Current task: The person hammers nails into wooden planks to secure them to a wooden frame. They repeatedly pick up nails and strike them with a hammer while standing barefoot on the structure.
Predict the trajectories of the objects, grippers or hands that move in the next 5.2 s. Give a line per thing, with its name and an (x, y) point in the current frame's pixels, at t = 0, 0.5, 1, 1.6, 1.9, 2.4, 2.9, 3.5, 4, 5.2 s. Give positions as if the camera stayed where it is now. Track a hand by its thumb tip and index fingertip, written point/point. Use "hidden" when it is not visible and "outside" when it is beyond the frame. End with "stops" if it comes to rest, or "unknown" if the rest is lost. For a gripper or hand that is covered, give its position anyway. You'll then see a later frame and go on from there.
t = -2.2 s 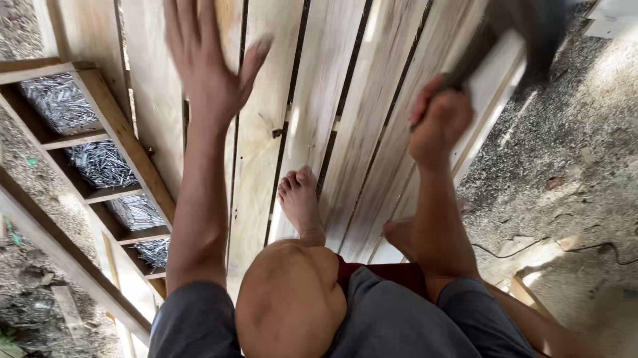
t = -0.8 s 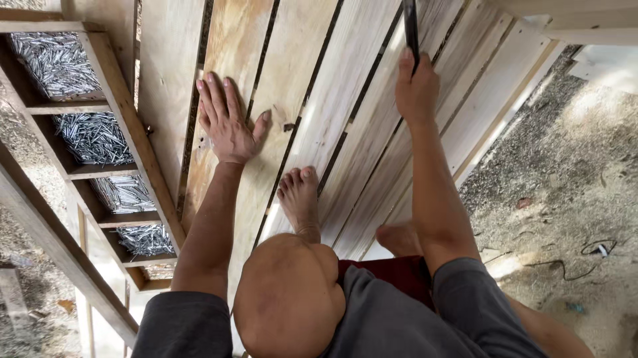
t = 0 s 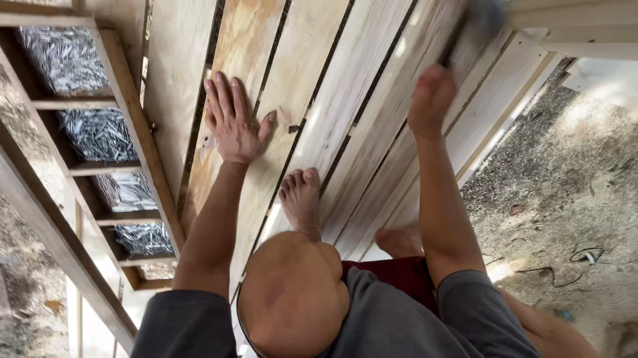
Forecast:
black-handled claw hammer: (459, 36) (560, 121) (519, 70) (473, 83) outside outside outside outside outside outside
right hand: (438, 65)/(422, 83) (483, 127)/(460, 94) (444, 86)/(431, 82) (411, 90)/(412, 64) (420, 43)/(404, 56) (407, 33)/(394, 55) (363, 12)/(358, 42) (406, 10)/(390, 35) outside/(351, 16) outside

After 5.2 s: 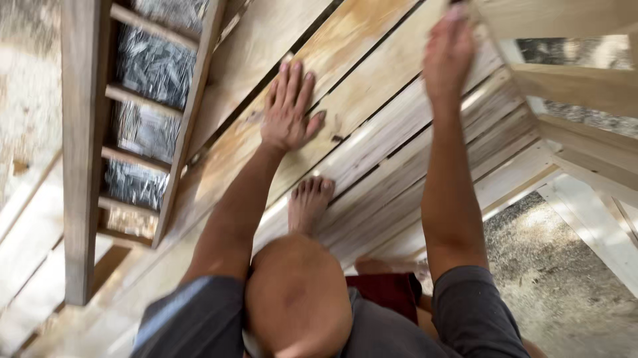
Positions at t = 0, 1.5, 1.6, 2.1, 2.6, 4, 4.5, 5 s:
black-handled claw hammer: (458, 2) hidden outside hidden hidden hidden hidden hidden
left hand: (319, 111)/(304, 70) (323, 111)/(311, 70) (323, 112)/(312, 71) (321, 113)/(309, 73) (321, 114)/(310, 75) (303, 99)/(293, 59) unknown
right hand: (458, 20)/(434, 44) outside/(424, 22) (443, 4)/(425, 32) outside/(438, 26) unknown

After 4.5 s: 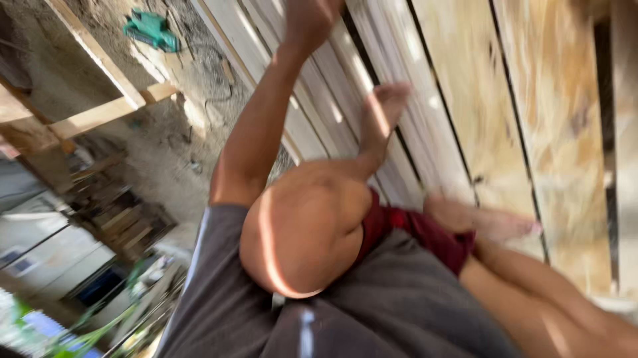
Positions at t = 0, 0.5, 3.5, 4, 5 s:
right hand: (497, 163)/(485, 180) (483, 164)/(472, 182) unknown

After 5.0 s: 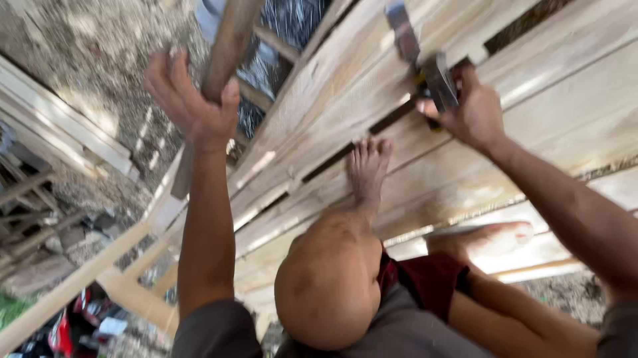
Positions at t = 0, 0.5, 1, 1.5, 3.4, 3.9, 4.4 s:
black-handled claw hammer: (442, 87) (434, 139) (605, 206) (544, 254) outside (594, 174) (628, 184)
wooden compartment nail box with handle: (274, 45) (281, 28) stops
chisel with black and yellow handle: (415, 64) (388, 93) (327, 76) stops
left hand: (234, 84)/(182, 50) (371, 109)/(366, 81) (293, 23)/(289, 20) outside unknown
right hand: (423, 110)/(455, 85) (395, 112)/(404, 119) (562, 170)/(580, 185) (544, 225)/(534, 225) outside (585, 198)/(563, 201) (621, 208)/(625, 219)

